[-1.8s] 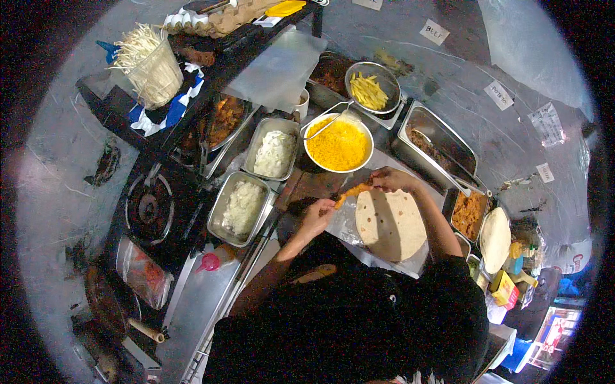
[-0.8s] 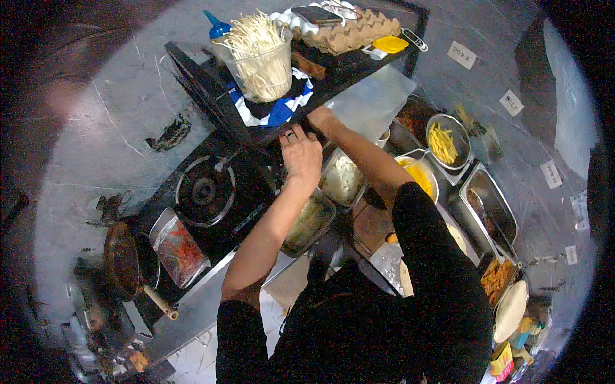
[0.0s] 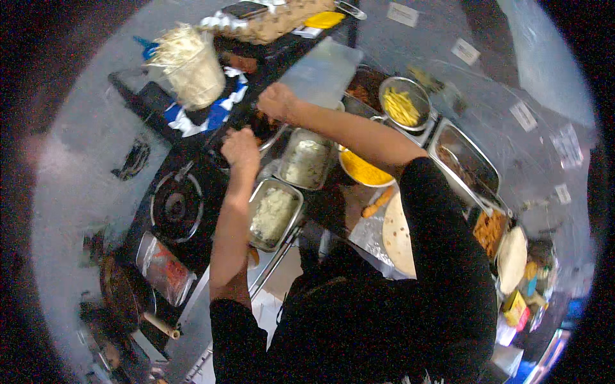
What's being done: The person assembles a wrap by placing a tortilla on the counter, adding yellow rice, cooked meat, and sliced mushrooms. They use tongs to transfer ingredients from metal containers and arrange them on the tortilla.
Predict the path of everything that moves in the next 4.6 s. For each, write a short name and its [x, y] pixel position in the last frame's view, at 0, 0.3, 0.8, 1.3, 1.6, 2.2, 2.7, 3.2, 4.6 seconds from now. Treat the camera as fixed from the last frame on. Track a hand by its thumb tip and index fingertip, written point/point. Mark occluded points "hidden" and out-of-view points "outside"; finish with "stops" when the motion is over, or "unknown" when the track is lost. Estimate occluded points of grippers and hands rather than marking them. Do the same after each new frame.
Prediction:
breaded fried shrimp: hidden [313, 129] [378, 203] [373, 199] stops
white plate with tree pattern: hidden hidden hidden hidden [329, 200] [329, 200] [325, 202] [333, 250] [421, 233]
left hand: [249, 138]/[245, 140] [253, 139]/[248, 139] [273, 139]/[264, 128] [352, 247]/[358, 232] [345, 255]/[345, 253] [314, 192]/[312, 191] [311, 190]/[309, 191] [311, 244]/[307, 242] [381, 215]/[379, 213]
right hand: [268, 112]/[271, 112] [342, 122]/[344, 111] [400, 199]/[401, 193] [348, 274]/[356, 271] [347, 288]/[350, 285] [354, 286]/[357, 286] [349, 294]/[350, 293] [356, 298]/[362, 298] [444, 253]/[451, 250]

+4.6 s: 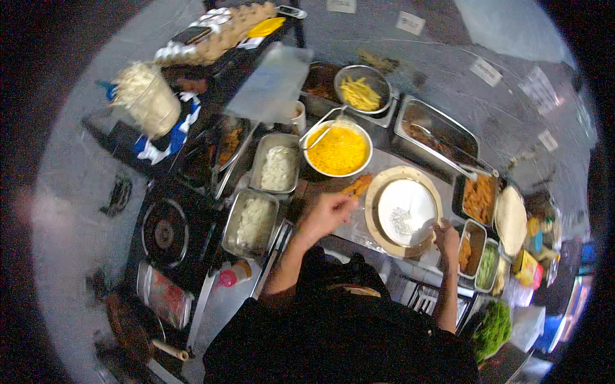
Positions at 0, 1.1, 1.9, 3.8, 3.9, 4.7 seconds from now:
left hand: [353, 202]/[351, 201] [216, 201]/[207, 204] [196, 197]/[193, 199] [347, 203]/[349, 196] [347, 203]/[349, 195] [387, 199]/[391, 193]
right hand: [434, 227]/[441, 222] [244, 142]/[230, 145] [236, 140]/[223, 147] [431, 189]/[428, 180] [438, 179]/[433, 168] unknown

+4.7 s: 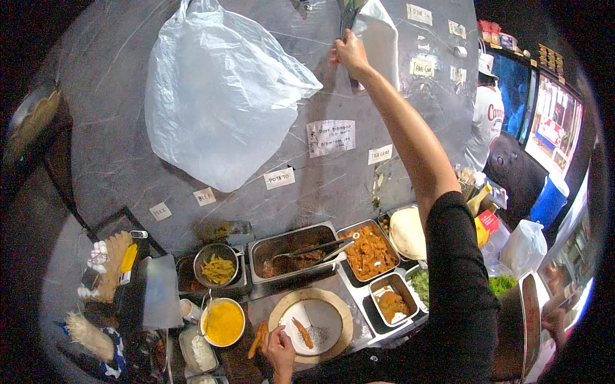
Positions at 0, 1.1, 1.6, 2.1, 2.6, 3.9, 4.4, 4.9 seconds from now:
breaded fried shrimp: [263, 337] [263, 337] [263, 337] [263, 337] [263, 337] [263, 337] [267, 330] [307, 319]
darker breaded fried shrimp: [304, 333] [304, 333] [304, 333] [301, 322] [309, 318] [300, 311] [289, 316] [289, 316]
pale green kitchen scissors: [347, 17] hidden [308, 336] [344, 315] [350, 330] [350, 323] [351, 334] [351, 333]
left hand: [281, 333]/[281, 327] [212, 323]/[222, 305] [307, 329]/[308, 319] [305, 325]/[294, 327] [313, 323]/[307, 319] [309, 315]/[301, 309] [269, 337]/[264, 335] [304, 328]/[300, 322]
right hand: [336, 40]/[340, 34] [320, 98]/[315, 109] [317, 322]/[311, 308] [340, 326]/[340, 319] [345, 340]/[350, 332] [345, 332]/[354, 326] [347, 345]/[355, 339] [349, 340]/[353, 340]

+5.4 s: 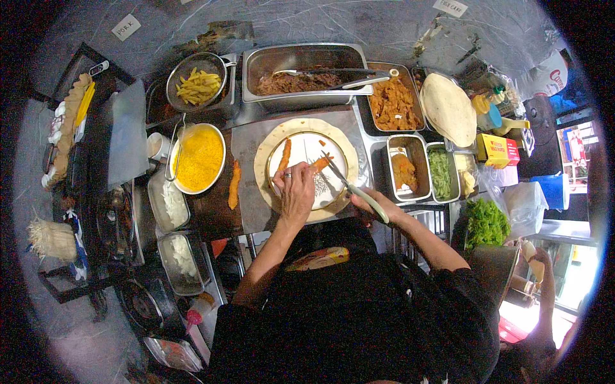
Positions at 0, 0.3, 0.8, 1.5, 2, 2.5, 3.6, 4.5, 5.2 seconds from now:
breaded fried shrimp: [319, 165] [320, 164] [304, 160] [288, 161] stops
breaded fried shrimp: [234, 184] [234, 184] [234, 184] [241, 175] [317, 169] [319, 168] [293, 169] stops
pale green kitchen scissors: [353, 188] [352, 187] [353, 192] [357, 196] [349, 194] [352, 190] [372, 183] [377, 157] [313, 163]
bunch of shrimp tail pieces: hidden hidden [324, 145] [324, 145] [324, 145] [324, 145] [327, 146] [315, 140] [247, 243]
left hand: [311, 178]/[312, 169] [312, 176]/[314, 169] [300, 172]/[298, 164] [249, 187]/[240, 174] [310, 185]/[310, 168] [313, 183]/[313, 168] [322, 159]/[321, 144] [323, 149]/[323, 146] [241, 246]/[249, 239]
right hand: [350, 199]/[349, 193] [348, 198]/[349, 192] [348, 203]/[353, 199] [351, 211]/[353, 200] [345, 207]/[344, 195] [349, 202]/[347, 194] [364, 196]/[371, 191] [371, 167]/[371, 156] [315, 185]/[301, 172]

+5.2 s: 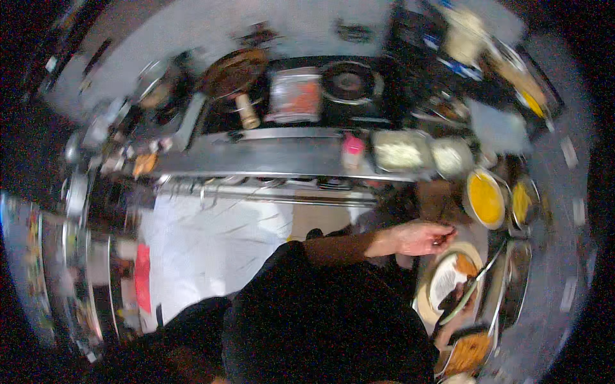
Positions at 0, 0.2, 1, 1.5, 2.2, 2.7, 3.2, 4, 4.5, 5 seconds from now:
pale green kitchen scissors: [473, 286] [466, 267] [297, 96] [261, 96] [393, 226] [462, 314] outside [450, 341] [444, 336] [432, 347]
browned piece of cooked meat: hidden hidden hidden hidden hidden hidden hidden hidden [459, 115] [486, 122]
left hand: [443, 226]/[447, 234] [330, 210]/[336, 214] [199, 250]/[199, 246] [145, 206]/[145, 208] [215, 193]/[229, 190] [480, 136]/[480, 135] [464, 112]/[462, 105] [449, 113]/[452, 109] [470, 114]/[467, 118] [491, 120]/[487, 117]
right hand: [458, 286]/[465, 276] [441, 274]/[457, 261] [286, 122]/[300, 100] [252, 128]/[267, 105] [361, 213]/[400, 204] [447, 295]/[460, 296] [446, 362]/[453, 367] [441, 333]/[445, 337] [436, 327]/[441, 331] [426, 340]/[428, 343]

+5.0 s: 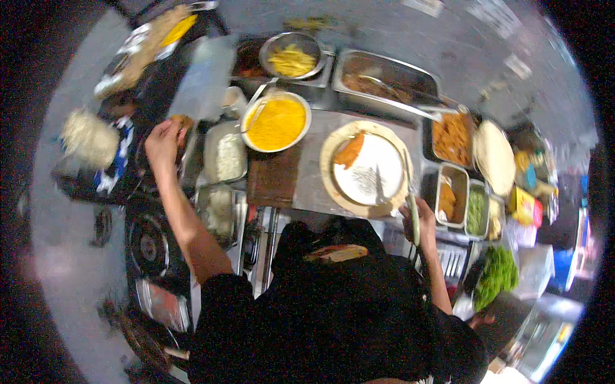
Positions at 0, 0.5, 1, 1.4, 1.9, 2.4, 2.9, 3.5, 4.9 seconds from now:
pale green kitchen scissors: [411, 200] [414, 219] [411, 223] [400, 211] [397, 202] [398, 200] [399, 195] [401, 199] [395, 206]
browned piece of cooked meat: [181, 123] [377, 175] [383, 161] [380, 168] [379, 171] [380, 170] [380, 168] [372, 166] [376, 178]
left hand: [178, 119]/[177, 118] [378, 178]/[370, 172] [372, 172]/[375, 154] [372, 174]/[373, 162] [369, 176]/[373, 164] [370, 176]/[375, 163] [372, 175]/[374, 162] [370, 173]/[369, 161] [377, 184]/[373, 172]
right hand: [401, 209]/[407, 202] [404, 224]/[411, 218] [401, 230]/[404, 226] [397, 213]/[390, 220] [392, 203]/[387, 216] [391, 200]/[388, 211] [392, 196]/[392, 207] [393, 202]/[390, 209] [388, 207]/[384, 216]

